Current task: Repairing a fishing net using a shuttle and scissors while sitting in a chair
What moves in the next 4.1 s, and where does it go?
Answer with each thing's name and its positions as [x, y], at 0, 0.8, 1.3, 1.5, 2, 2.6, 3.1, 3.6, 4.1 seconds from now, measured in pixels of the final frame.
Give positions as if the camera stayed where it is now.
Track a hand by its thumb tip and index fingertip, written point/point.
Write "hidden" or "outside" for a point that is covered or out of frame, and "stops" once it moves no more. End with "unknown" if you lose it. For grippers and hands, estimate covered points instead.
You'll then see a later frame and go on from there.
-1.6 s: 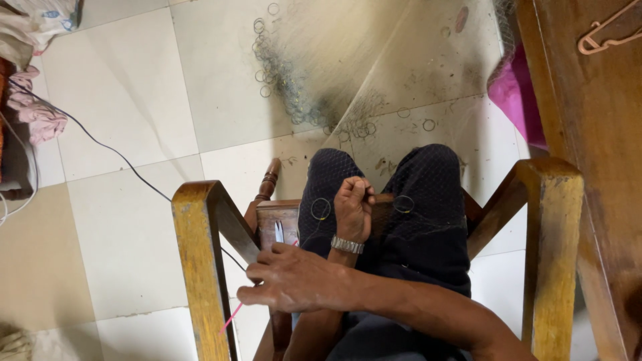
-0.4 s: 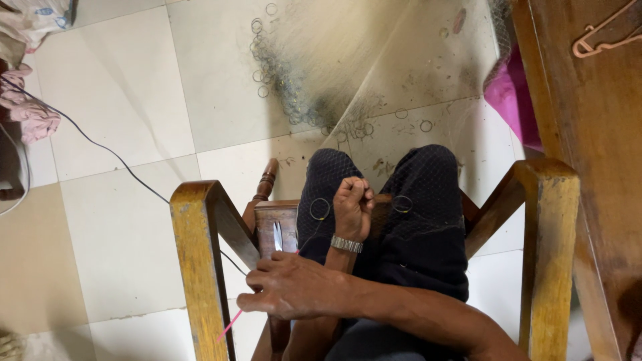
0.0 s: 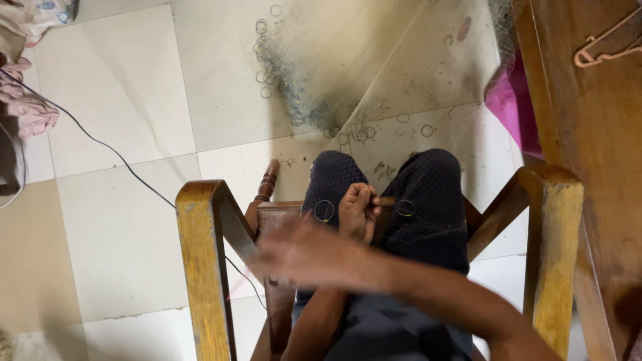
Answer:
pink netting shuttle: [257, 269] [408, 195] [403, 193] [401, 193] [403, 190] [392, 194] [364, 177] [354, 166] [400, 185]
right hand: [282, 265]/[258, 247] [412, 197]/[401, 192] [406, 194]/[396, 189] [402, 195]/[393, 189] [408, 192]/[395, 186] [396, 196]/[390, 189] [359, 180]/[362, 168] [343, 161]/[339, 159] [396, 184]/[397, 186]

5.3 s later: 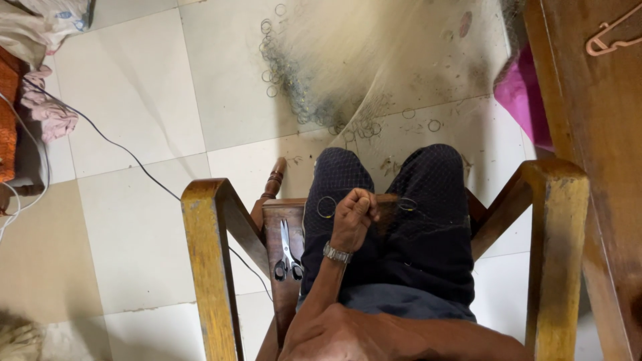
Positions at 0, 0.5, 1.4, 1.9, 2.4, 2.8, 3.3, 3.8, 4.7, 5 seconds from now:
pink netting shuttle: hidden hidden [256, 351] [256, 335] [249, 335] [248, 331] [235, 351] [250, 294] [409, 182] [386, 191]
fishing net with metal rings: [368, 85] [365, 87] [361, 87] [356, 86] [364, 86] [361, 87] [355, 91] [352, 91] [364, 85] [365, 84]
left hand: [368, 197]/[368, 201] [365, 201]/[367, 206] [363, 189]/[361, 195] [355, 190]/[351, 194] [377, 182]/[357, 181] [372, 184]/[354, 185] [379, 220]/[363, 218] [365, 200]/[369, 202] [364, 192]/[370, 202] [364, 190]/[365, 200]

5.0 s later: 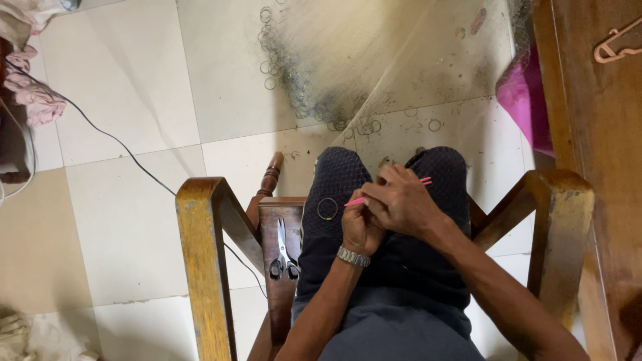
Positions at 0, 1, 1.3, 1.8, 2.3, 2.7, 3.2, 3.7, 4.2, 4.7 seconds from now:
pink netting shuttle: [387, 194] [306, 273] [289, 318] [294, 349] [319, 347] [332, 313] [386, 242] [383, 187] [384, 202] [380, 207]
fishing net with metal rings: [368, 81] [367, 78] [366, 81] [364, 82] [369, 85] [375, 84] [376, 82] [384, 83] [380, 83] [386, 84]
left hand: [363, 190]/[364, 200] [355, 189]/[363, 195] [361, 199]/[362, 198] [367, 203]/[364, 196] [362, 206]/[356, 205] [361, 194]/[357, 182] [355, 201]/[355, 189] [349, 192]/[355, 184] [350, 191]/[355, 190] [362, 199]/[370, 184]
right hand: [365, 196]/[365, 191] [306, 270]/[302, 271] [295, 315]/[284, 318] [290, 349]/[278, 348] [311, 350]/[305, 347] [323, 316]/[316, 314] [383, 246]/[377, 246] [365, 192]/[370, 191] [367, 204]/[366, 207] [367, 206]/[370, 212]

